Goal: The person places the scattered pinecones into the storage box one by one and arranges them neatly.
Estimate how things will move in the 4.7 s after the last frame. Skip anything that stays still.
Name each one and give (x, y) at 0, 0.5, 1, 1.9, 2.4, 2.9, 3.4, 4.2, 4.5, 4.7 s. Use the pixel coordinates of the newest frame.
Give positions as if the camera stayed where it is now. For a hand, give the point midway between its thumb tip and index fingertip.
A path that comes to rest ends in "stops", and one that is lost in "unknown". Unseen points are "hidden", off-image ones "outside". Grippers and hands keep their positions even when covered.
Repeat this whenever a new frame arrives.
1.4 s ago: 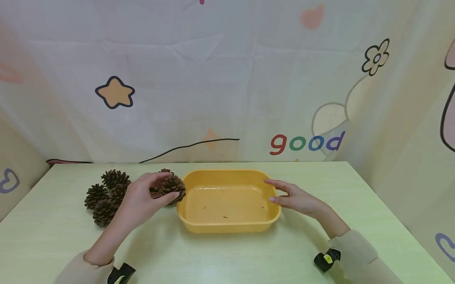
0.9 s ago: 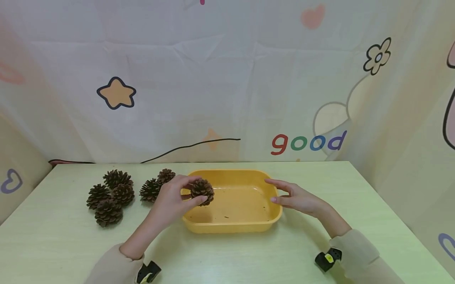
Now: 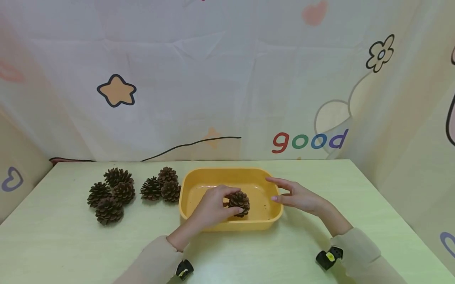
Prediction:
brown pinecone: (238, 204) (251, 208) (260, 209) (265, 208) stops
left hand: (243, 195) (256, 201) (264, 205) (268, 205) (263, 202) (250, 195) (224, 185) (188, 182) (181, 182) (178, 182)

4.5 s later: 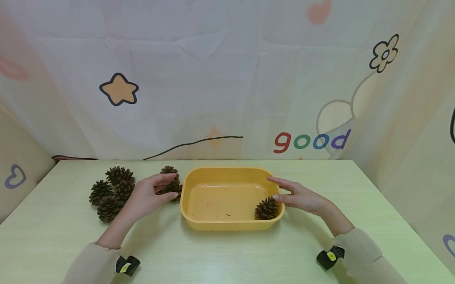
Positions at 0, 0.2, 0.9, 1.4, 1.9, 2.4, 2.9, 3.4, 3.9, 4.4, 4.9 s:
brown pinecone: (172, 189) (172, 189) (172, 189) (172, 189) (171, 188) (170, 189) (165, 188) (159, 187) (169, 187) (184, 191) (201, 195)
left hand: (182, 181) (179, 181) (179, 181) (180, 183) (180, 184) (179, 184) (176, 182) (169, 180) (177, 180) (190, 184) (208, 188)

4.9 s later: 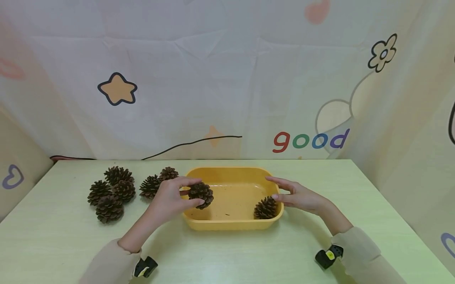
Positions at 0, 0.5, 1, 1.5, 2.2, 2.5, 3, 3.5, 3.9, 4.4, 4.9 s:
brown pinecone: (200, 195) (215, 201) (228, 207) (236, 210) (243, 210) (245, 210) (245, 210) (242, 210) stops
left hand: (207, 188) (221, 194) (235, 200) (243, 203) (250, 205) (251, 205) (251, 204) (248, 203) (247, 203) (241, 200) (222, 189)

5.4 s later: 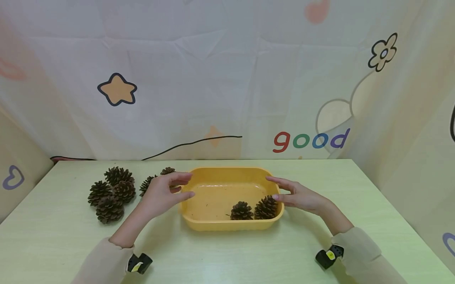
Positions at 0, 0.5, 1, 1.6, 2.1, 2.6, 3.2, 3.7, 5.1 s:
brown pinecone: (148, 185) (148, 185) (148, 185) (148, 185) (148, 185) (154, 185) (153, 184) (150, 180) (178, 184)
left hand: (199, 182) (182, 180) (171, 175) (166, 174) (164, 176) (165, 179) (164, 179) (160, 174) (186, 178)

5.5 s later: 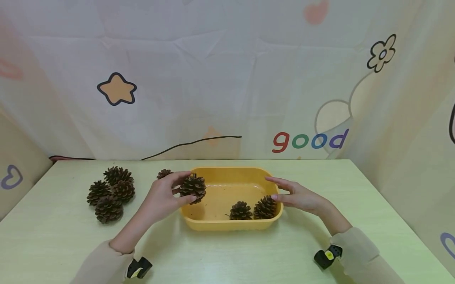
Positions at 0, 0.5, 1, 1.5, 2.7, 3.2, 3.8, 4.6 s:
brown pinecone: (193, 189) (206, 198) (214, 203) (217, 207) (223, 210) stops
left hand: (198, 182) (212, 191) (219, 197) (223, 202) (230, 203) (232, 203) (226, 198) (204, 181)

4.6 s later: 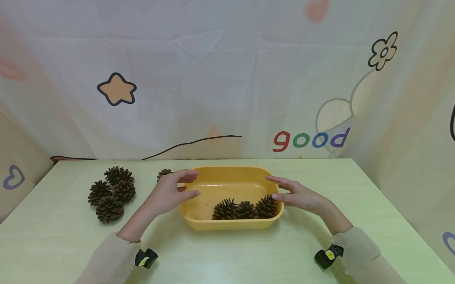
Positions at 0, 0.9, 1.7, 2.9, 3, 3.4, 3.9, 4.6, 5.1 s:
brown pinecone: (164, 174) (164, 174) (164, 174) (167, 175) (167, 174) (168, 171) (169, 170) (181, 177) (190, 185)
left hand: (204, 181) (179, 166) (177, 164) (177, 168) (177, 168) (178, 165) (178, 163) (190, 171) (199, 179)

